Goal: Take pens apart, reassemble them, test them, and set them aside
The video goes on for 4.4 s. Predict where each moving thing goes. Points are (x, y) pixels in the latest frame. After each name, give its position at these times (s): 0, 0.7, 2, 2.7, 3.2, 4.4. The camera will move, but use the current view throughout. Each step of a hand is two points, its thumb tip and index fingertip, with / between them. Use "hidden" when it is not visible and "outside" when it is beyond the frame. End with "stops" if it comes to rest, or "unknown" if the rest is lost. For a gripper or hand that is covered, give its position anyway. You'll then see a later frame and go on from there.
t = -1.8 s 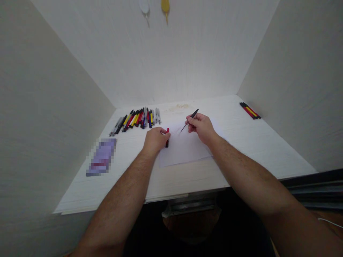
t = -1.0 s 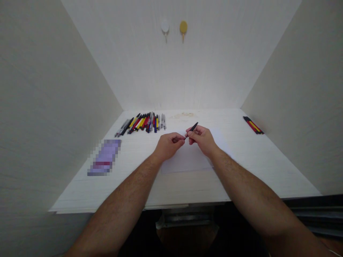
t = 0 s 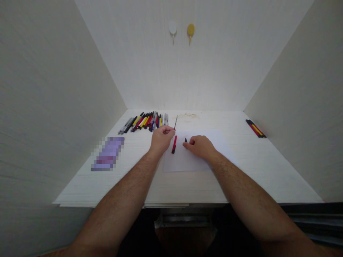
black pen grip section: (186, 141) hidden hidden (177, 143) stops
thin ink refill: (175, 125) (187, 135) (189, 137) (194, 145) stops
left hand: (174, 131)/(174, 131) (184, 139)/(184, 141) (186, 141)/(185, 143) (168, 136)/(168, 137) stops
right hand: (184, 144)/(191, 148) (192, 130)/(191, 131) (189, 132)/(190, 136) (208, 132)/(207, 134) stops

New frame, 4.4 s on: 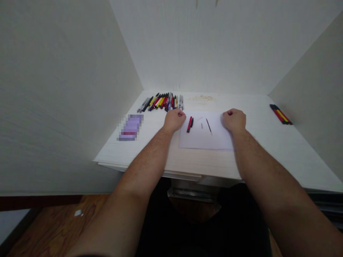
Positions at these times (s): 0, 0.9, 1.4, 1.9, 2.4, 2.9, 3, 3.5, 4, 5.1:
red pen barrel: (190, 124) (190, 124) (190, 124) (191, 123) (189, 122) (189, 122) (188, 122) (187, 119) (187, 120) (195, 114)
thin ink refill: (209, 126) (209, 126) (209, 126) (209, 125) (212, 125) (213, 122) (213, 122) (213, 119) (216, 112) (220, 106)
left hand: (184, 117)/(184, 117) (190, 121)/(188, 121) (190, 120)/(187, 121) (192, 121)/(187, 120) (191, 121)/(188, 121) (190, 121)/(187, 122) (192, 121)/(187, 122) (191, 121)/(188, 121) (190, 123)/(187, 122) (193, 117)/(193, 120)
right hand: (226, 114)/(225, 116) (222, 112)/(221, 115) (218, 114)/(217, 117) (208, 123)/(210, 123) (210, 122)/(211, 123) (215, 122)/(215, 123) (214, 122)/(215, 123) (214, 118)/(215, 120) (214, 111)/(213, 109) (222, 102)/(224, 106)

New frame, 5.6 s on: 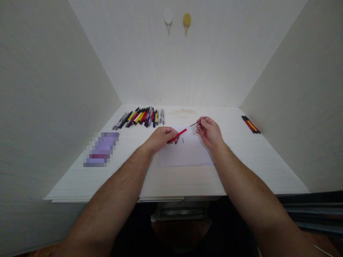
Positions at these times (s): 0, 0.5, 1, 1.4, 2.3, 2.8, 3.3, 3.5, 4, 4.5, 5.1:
thin ink refill: (198, 121) (198, 122) (192, 126) (192, 126) (192, 126) (191, 128) stops
right hand: (200, 120)/(201, 120) (199, 121)/(200, 121) (192, 125)/(193, 126) (192, 126)/(191, 124) (191, 125)/(192, 126) (190, 126)/(191, 129) stops

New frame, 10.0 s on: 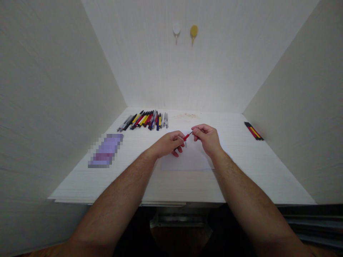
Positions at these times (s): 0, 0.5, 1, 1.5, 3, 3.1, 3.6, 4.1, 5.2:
red pen barrel: (181, 142) (181, 142) (181, 142) (181, 142) (175, 137) (176, 139) (178, 145) stops
thin ink refill: (192, 131) (193, 131) (193, 132) (190, 133) (181, 123) (183, 125) (189, 134) stops
small pen spring: (186, 144) hidden hidden hidden hidden hidden (198, 127) (197, 128) (192, 133)
left hand: (186, 142)/(185, 142) (185, 141)/(185, 142) (185, 141)/(185, 142) (185, 141)/(184, 141) (177, 135)/(179, 135) (179, 136)/(181, 137) (182, 143)/(184, 145) stops
right hand: (193, 130)/(193, 130) (194, 129)/(194, 129) (195, 129)/(195, 129) (193, 131)/(191, 129) (196, 130)/(193, 130) (197, 128)/(196, 128) (201, 126)/(201, 125) (199, 127)/(198, 127) (193, 132)/(193, 130)

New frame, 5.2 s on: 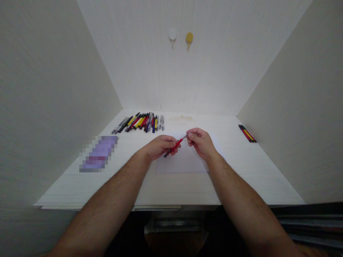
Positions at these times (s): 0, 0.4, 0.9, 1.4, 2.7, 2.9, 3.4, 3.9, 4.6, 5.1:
red pen barrel: (174, 148) (174, 148) (172, 143) (167, 138) (169, 140) (169, 140) (174, 145) stops
black pen grip section: (176, 145) (176, 145) (176, 145) (176, 145) (188, 143) (188, 138) (188, 132) (186, 133) stops
thin ink refill: (184, 138) (185, 137) (180, 130) (173, 125) (175, 126) (176, 125) (184, 132) hidden hidden hidden
small pen spring: (186, 136) (186, 136) (184, 126) (175, 120) (177, 122) (178, 122) (187, 129) hidden hidden hidden
left hand: (178, 145)/(180, 147) (178, 145)/(180, 147) (175, 140)/(177, 141) (170, 135)/(172, 136) (172, 137)/(173, 138) (172, 138)/(173, 138) (178, 142)/(179, 143) stops
right hand: (188, 135)/(188, 133) (188, 135)/(188, 133) (188, 133)/(187, 133) (181, 147)/(176, 144) (187, 145)/(187, 141) (188, 137)/(186, 134) (190, 131)/(190, 130) (187, 133)/(188, 133) stops

